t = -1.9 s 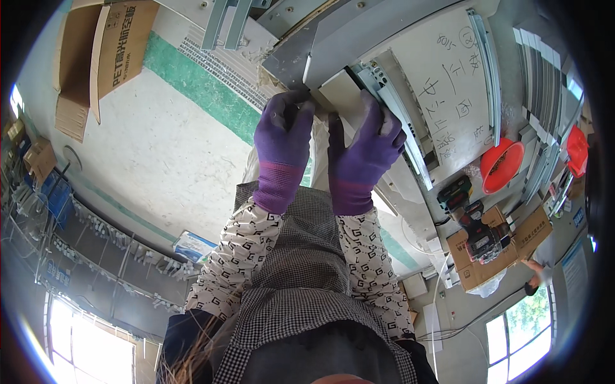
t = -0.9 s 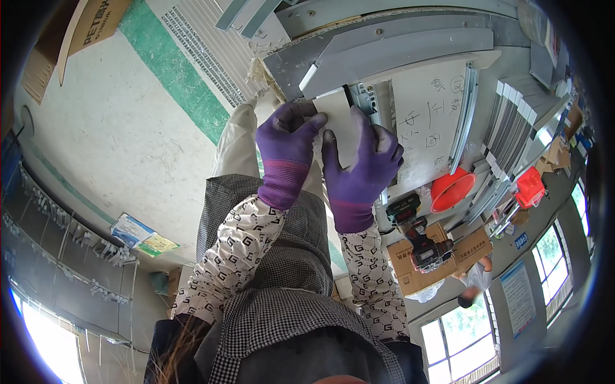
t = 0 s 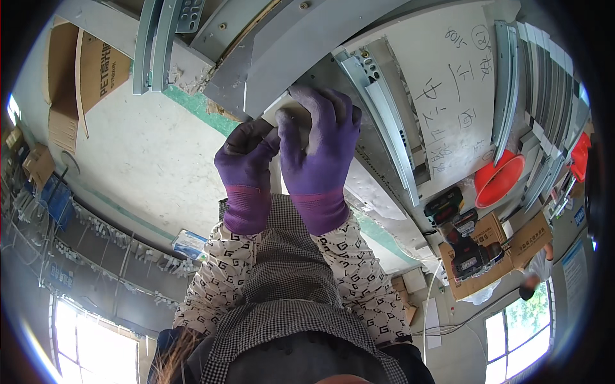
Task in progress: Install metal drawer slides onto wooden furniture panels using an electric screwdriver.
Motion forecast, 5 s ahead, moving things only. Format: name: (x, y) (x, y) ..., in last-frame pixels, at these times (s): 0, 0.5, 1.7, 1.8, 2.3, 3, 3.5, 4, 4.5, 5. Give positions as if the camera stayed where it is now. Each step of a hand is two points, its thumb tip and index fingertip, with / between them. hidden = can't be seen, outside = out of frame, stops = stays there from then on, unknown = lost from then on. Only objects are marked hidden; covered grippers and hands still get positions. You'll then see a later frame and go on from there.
long white spacer strip: (354, 178) (360, 185) (358, 185) (360, 184) (358, 177) (357, 182) (358, 184) (347, 174) (338, 178) (338, 178)
metal drawer slide: (389, 117) (389, 117) (389, 117) (389, 117) (389, 117) (389, 117) (389, 117) (389, 117) (380, 115) (352, 134)
left hand: (276, 133)/(268, 123) (269, 136)/(263, 124) (266, 103)/(270, 85) (271, 109)/(277, 90) (266, 107)/(267, 97) (271, 111)/(271, 103) (246, 123)/(242, 107) (251, 94)/(261, 60) (266, 82)/(275, 50) (280, 75)/(297, 59)
right hand: (285, 110)/(300, 85) (265, 117)/(298, 86) (264, 130)/(307, 92) (264, 130)/(307, 91) (257, 123)/(306, 88) (273, 113)/(307, 87) (270, 126)/(300, 93) (259, 100)/(265, 85) (381, 139)/(404, 116) (357, 162)/(372, 140)

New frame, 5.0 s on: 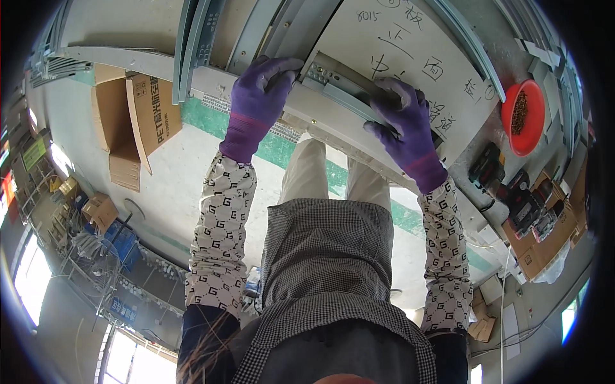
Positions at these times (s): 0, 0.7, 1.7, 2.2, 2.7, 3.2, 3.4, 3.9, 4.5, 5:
metal drawer slide: (357, 103) (359, 105) (374, 110) (374, 110) (366, 103) (367, 106) (365, 106) (368, 105) (378, 131) (378, 131)
left hand: (289, 74)/(296, 61) (292, 77)/(301, 67) (296, 83)/(308, 70) (301, 78)/(302, 64) (300, 75)/(305, 64) (305, 75)/(306, 69) (307, 77)/(307, 71) (313, 75)/(311, 63) (310, 71)/(306, 61) (307, 62)/(302, 55)
right hand: (372, 126)/(373, 102) (374, 127)/(377, 105) (464, 129)/(478, 116) (426, 133)/(451, 103) (392, 134)/(396, 110) (393, 137)/(397, 113) (396, 140)/(398, 114) (399, 139)/(401, 113) (464, 147)/(471, 138) (462, 145)/(469, 133)

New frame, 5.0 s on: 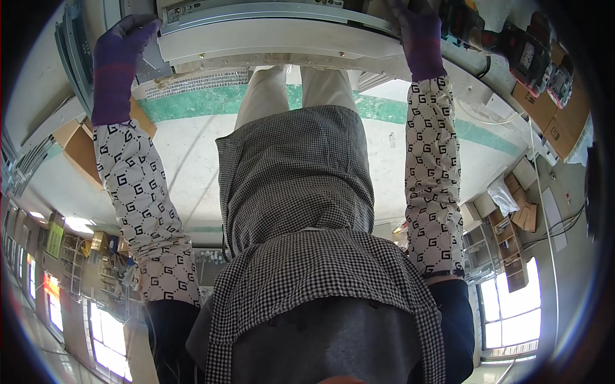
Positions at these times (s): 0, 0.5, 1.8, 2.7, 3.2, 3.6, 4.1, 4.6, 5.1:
left hand: (157, 22)/(156, 18) (169, 11)/(170, 7) (151, 18)/(138, 2) (144, 26)/(130, 5) outside outside outside outside outside

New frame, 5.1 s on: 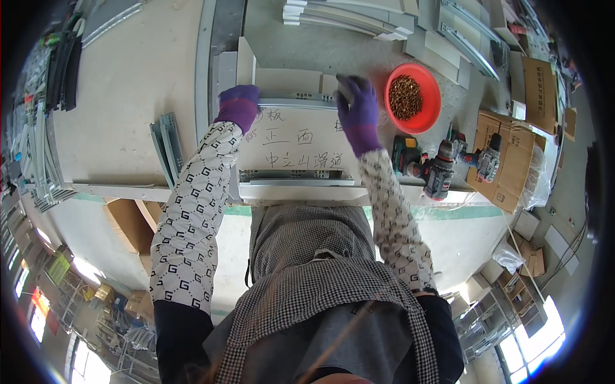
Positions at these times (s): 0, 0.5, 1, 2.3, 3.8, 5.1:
left hand: (256, 102)/(254, 95) (237, 174)/(241, 168) (277, 240)/(277, 236) outside outside outside
right hand: (337, 97)/(338, 81) (337, 188)/(331, 182) (309, 221)/(301, 216) (320, 223)/(312, 214) (295, 249)/(284, 235) (387, 247)/(398, 233)

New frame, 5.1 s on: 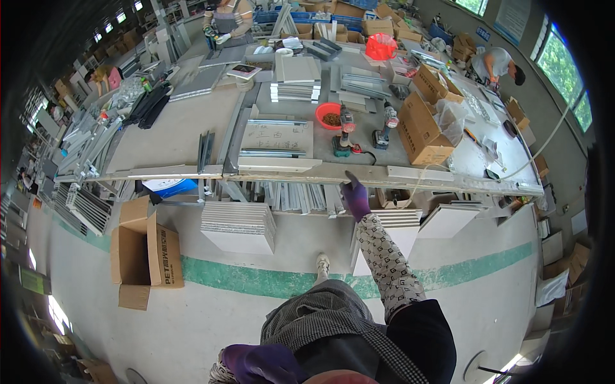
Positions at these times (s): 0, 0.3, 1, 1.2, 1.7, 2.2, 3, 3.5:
left hand: outside (323, 379)/(331, 371) unknown
right hand: (341, 186)/(346, 173) (338, 238)/(338, 229) (333, 253)/(332, 250) (336, 263)/(339, 263) (340, 266)/(342, 262) (343, 266)/(345, 261) (334, 259)/(336, 254) (270, 199)/(267, 183)

